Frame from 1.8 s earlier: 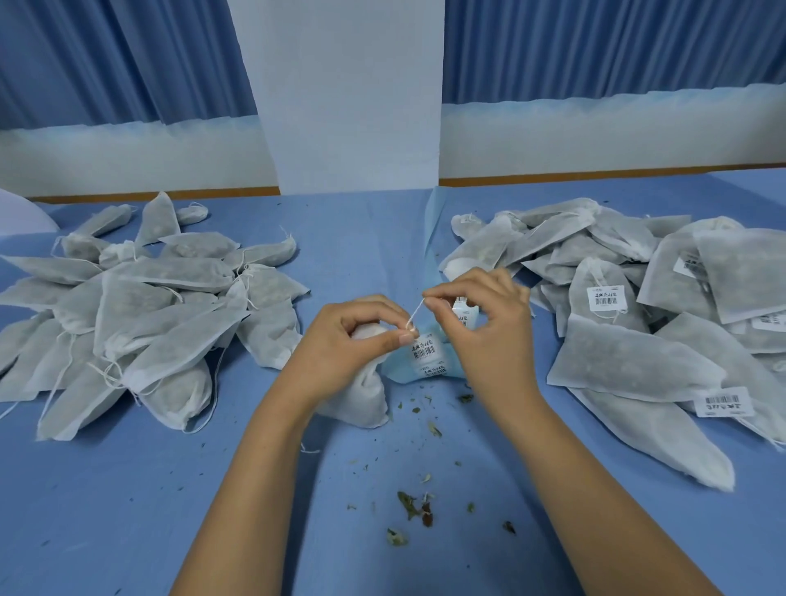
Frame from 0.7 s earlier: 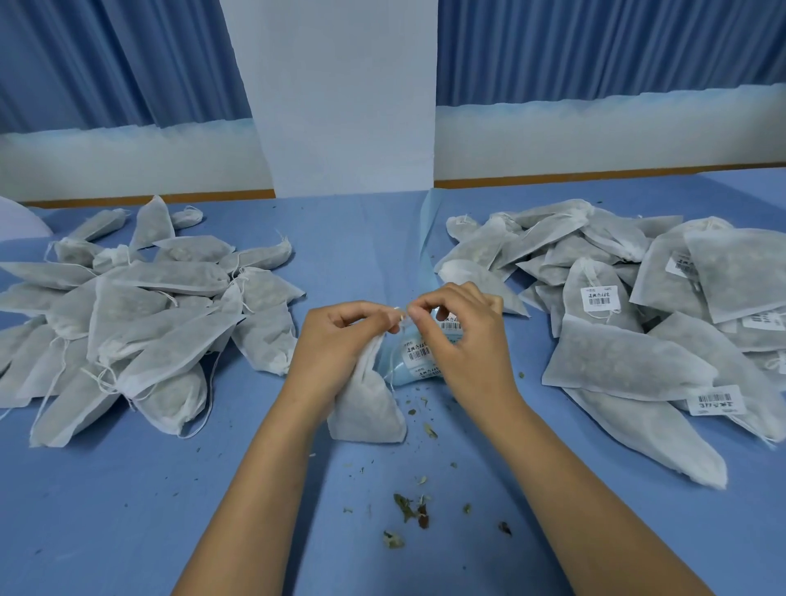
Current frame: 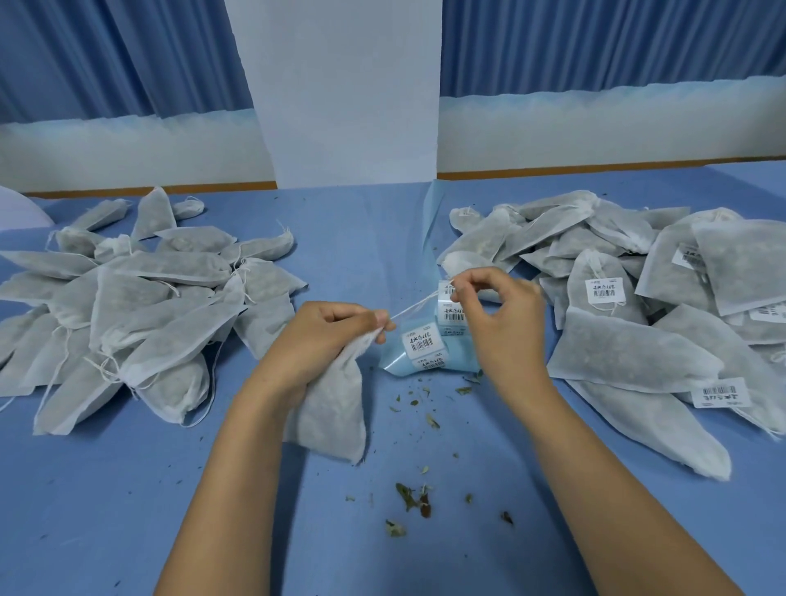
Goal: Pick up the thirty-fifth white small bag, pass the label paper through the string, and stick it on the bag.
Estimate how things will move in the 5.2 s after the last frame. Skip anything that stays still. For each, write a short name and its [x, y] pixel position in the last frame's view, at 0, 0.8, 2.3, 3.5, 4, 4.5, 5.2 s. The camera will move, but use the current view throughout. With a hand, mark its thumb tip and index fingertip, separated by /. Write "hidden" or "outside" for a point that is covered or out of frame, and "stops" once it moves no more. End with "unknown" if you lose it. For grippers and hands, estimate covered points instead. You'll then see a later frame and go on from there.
small white drawstring bag: [332, 406] [365, 343] [392, 310] [384, 379] [376, 364] [378, 364] [409, 373]
white barcode label: [429, 361] hidden [413, 325] [414, 328] [456, 286] [437, 275] [401, 323]
light blue label backing strip: [430, 345] [430, 345] [427, 319] [455, 330] stops
left hand: [392, 314]/[396, 328] [356, 281]/[358, 296] [407, 316]/[415, 310] [400, 308]/[412, 323] [388, 300]/[391, 307] [381, 291]/[392, 308] [420, 346]/[422, 300]
right hand: [455, 280]/[450, 285] [378, 336]/[374, 340] [418, 319]/[413, 317] [416, 313]/[422, 296] [467, 271]/[473, 270] [454, 283]/[454, 268] [414, 333]/[409, 318]

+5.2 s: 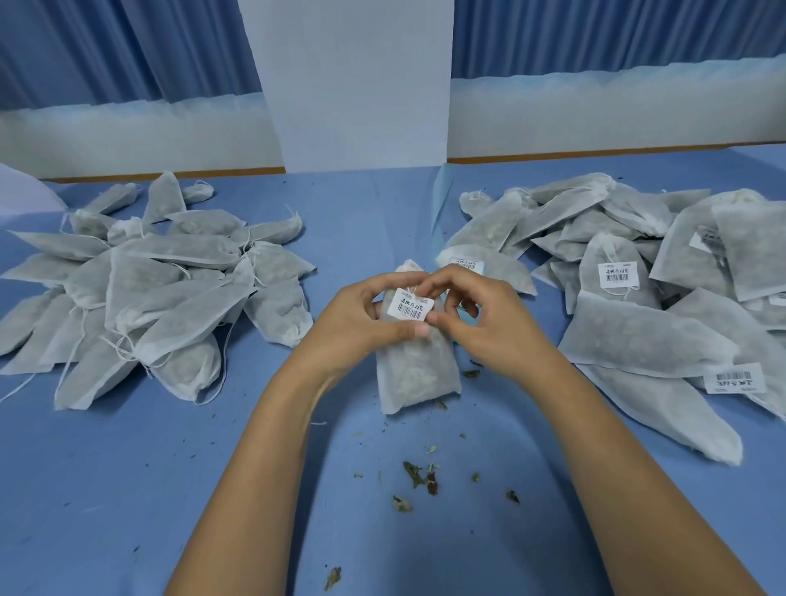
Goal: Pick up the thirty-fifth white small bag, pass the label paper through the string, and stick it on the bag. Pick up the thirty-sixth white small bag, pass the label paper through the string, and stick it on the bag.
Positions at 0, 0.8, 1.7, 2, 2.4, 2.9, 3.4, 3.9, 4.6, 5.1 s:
small white drawstring bag: [416, 356] [438, 335] [622, 174] stops
small white drawstring bag: [279, 312] [279, 312] [279, 312] [279, 312] [279, 312] [350, 274] [392, 298] [388, 333] [349, 366] [356, 368]
white barcode label: [409, 306] [431, 298] [579, 213] [634, 182] stops
left hand: [428, 327]/[431, 282] [434, 263]/[431, 249] [647, 223]/[647, 222] [591, 247]/[588, 251] [381, 242]/[392, 238] [360, 283]/[349, 257] [415, 290]/[418, 268] [425, 301]/[424, 294] [393, 290]/[399, 300] [389, 293]/[407, 277]
right hand: [423, 314]/[418, 299] [446, 288]/[452, 296] [680, 211]/[673, 208] [572, 263]/[560, 248] [438, 279]/[435, 263] [400, 318]/[381, 290] [416, 292]/[405, 275] [464, 269]/[452, 270] [490, 253]/[482, 250] [413, 294]/[403, 297]

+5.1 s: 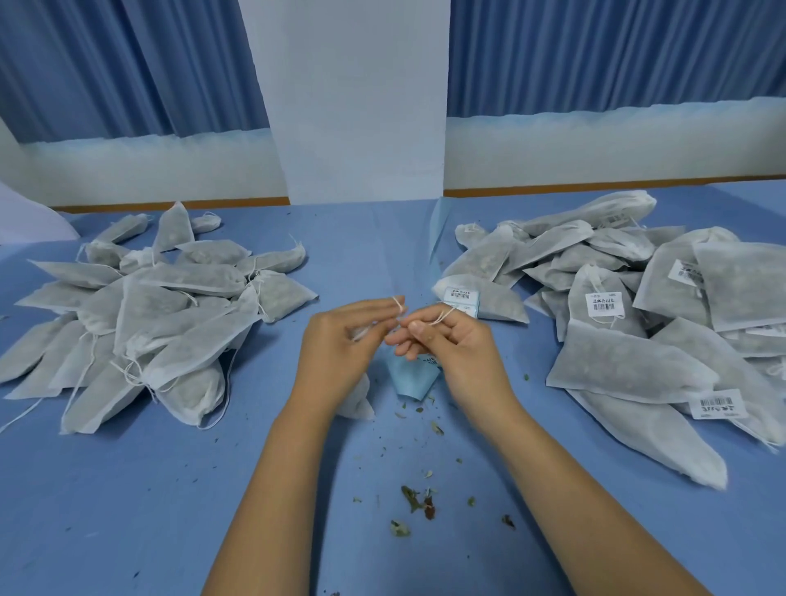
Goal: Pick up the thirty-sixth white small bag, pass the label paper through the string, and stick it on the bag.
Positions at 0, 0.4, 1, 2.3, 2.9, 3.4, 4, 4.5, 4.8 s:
small white drawstring bag: [356, 393] [360, 398] [375, 397] [374, 407] [364, 411] [374, 424] [377, 348] [389, 340] [356, 310]
light blue label backing strip: [418, 369] [418, 369] [418, 369] [418, 369] [418, 369] [418, 369] [418, 369] [418, 369] [418, 345]
left hand: [389, 321]/[405, 307] [417, 344]/[420, 345] [405, 316]/[412, 323] [406, 319]/[422, 328] [403, 321]/[416, 324] [403, 369]/[406, 375] [349, 292]/[343, 286] [375, 322]/[394, 302] [345, 319]/[361, 298]
right hand: [410, 322]/[402, 325] [439, 306]/[431, 310] [412, 329]/[412, 330] [406, 320]/[417, 321] [451, 304]/[443, 311] [473, 289]/[467, 293] [387, 355]/[383, 359] [425, 324]/[418, 324] [430, 337]/[433, 337]

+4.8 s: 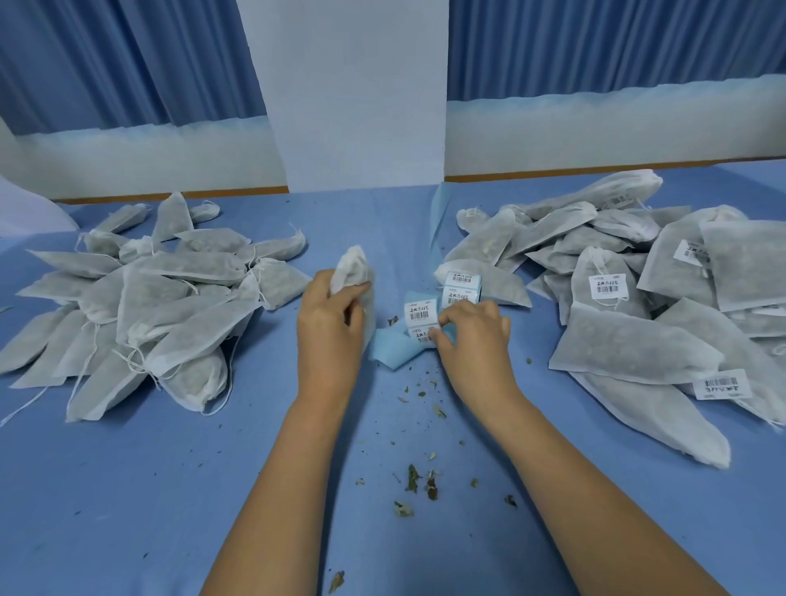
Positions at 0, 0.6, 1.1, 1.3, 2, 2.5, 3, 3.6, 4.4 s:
small white drawstring bag: [356, 295] [398, 302] [354, 332] [393, 387] [398, 356] [413, 361] [406, 355] [459, 333] [586, 311]
white barcode label: [422, 333] [414, 330] [345, 285] [421, 340] [447, 306] [404, 315] [407, 323] [461, 310] [605, 289]
white barcode label: [420, 312] [426, 335] [432, 355] hidden hidden hidden hidden hidden hidden
light blue label backing strip: [420, 329] [412, 344] [432, 334] [454, 329] stops
left hand: [345, 305]/[362, 283] [405, 311]/[408, 308] [343, 281]/[354, 288] [415, 332]/[416, 348] [395, 322]/[410, 310] [420, 346]/[424, 300] [401, 311]/[412, 289] [452, 294]/[425, 257] [607, 282]/[577, 253]
right hand: [432, 322]/[435, 322] [419, 312]/[416, 320] [432, 314]/[450, 303] [438, 288]/[442, 301] [460, 294]/[462, 295] [419, 314]/[423, 314] [426, 324]/[419, 322] [470, 299]/[454, 304] [613, 313]/[605, 303]

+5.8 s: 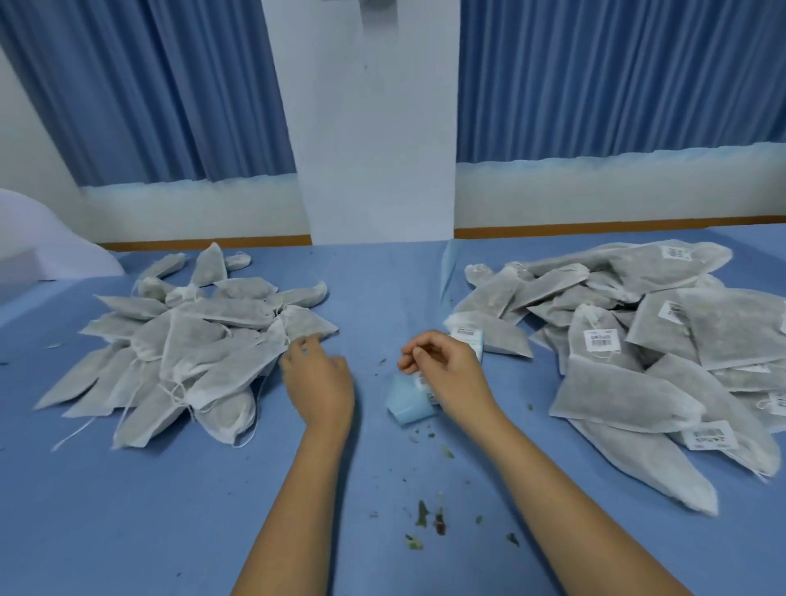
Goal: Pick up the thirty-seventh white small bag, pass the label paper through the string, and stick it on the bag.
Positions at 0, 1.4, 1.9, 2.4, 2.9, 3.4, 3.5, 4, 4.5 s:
small white drawstring bag: [236, 371] [338, 332] [387, 368] [383, 404] [379, 407] [381, 401] [382, 402] [389, 406] [387, 408]
left hand: [327, 359]/[315, 340] [295, 325]/[297, 329] [416, 349]/[420, 351] [396, 345]/[409, 350] [411, 370]/[416, 370] [398, 342]/[401, 347] [398, 343]/[401, 348] [406, 348]/[415, 359] [408, 347]/[416, 356]
right hand: [417, 352]/[405, 353] [395, 365]/[384, 378] [414, 350]/[404, 364] [435, 339]/[433, 344] [421, 341]/[417, 344] [399, 360]/[400, 367] [400, 351]/[406, 358] [410, 353]/[409, 359] [420, 341]/[421, 349]

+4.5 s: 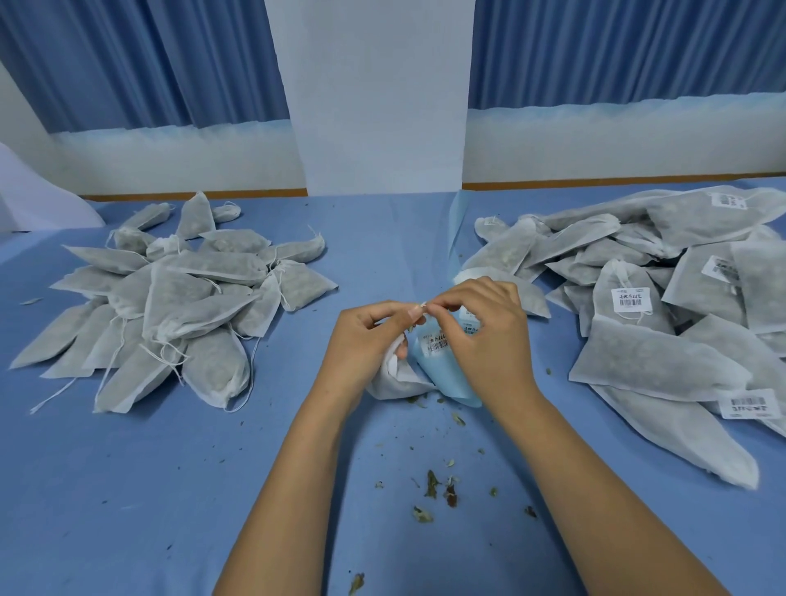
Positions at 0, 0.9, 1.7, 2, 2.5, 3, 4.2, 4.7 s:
small white drawstring bag: [395, 374] [398, 377] [377, 350] [388, 326] [347, 305] [375, 286] [399, 307] [367, 325]
white barcode label: [448, 358] [448, 358] [448, 358] [448, 358] [448, 358] [421, 322] [418, 337] [355, 281]
light blue label backing strip: [442, 356] [442, 356] [442, 356] [442, 356] [442, 356] [423, 332] [424, 350] [451, 325]
left hand: [420, 305]/[429, 316] [423, 340]/[424, 344] [357, 289]/[357, 308] [352, 287]/[350, 281] [338, 299]/[348, 284] [385, 304]/[395, 301] [408, 318]/[416, 319] [341, 282]/[356, 293]
right hand: [434, 298]/[435, 308] [497, 268]/[490, 273] [387, 343]/[386, 345] [402, 332]/[402, 333] [448, 310]/[465, 327] [423, 316]/[424, 319] [420, 326]/[419, 317] [484, 301]/[513, 275]

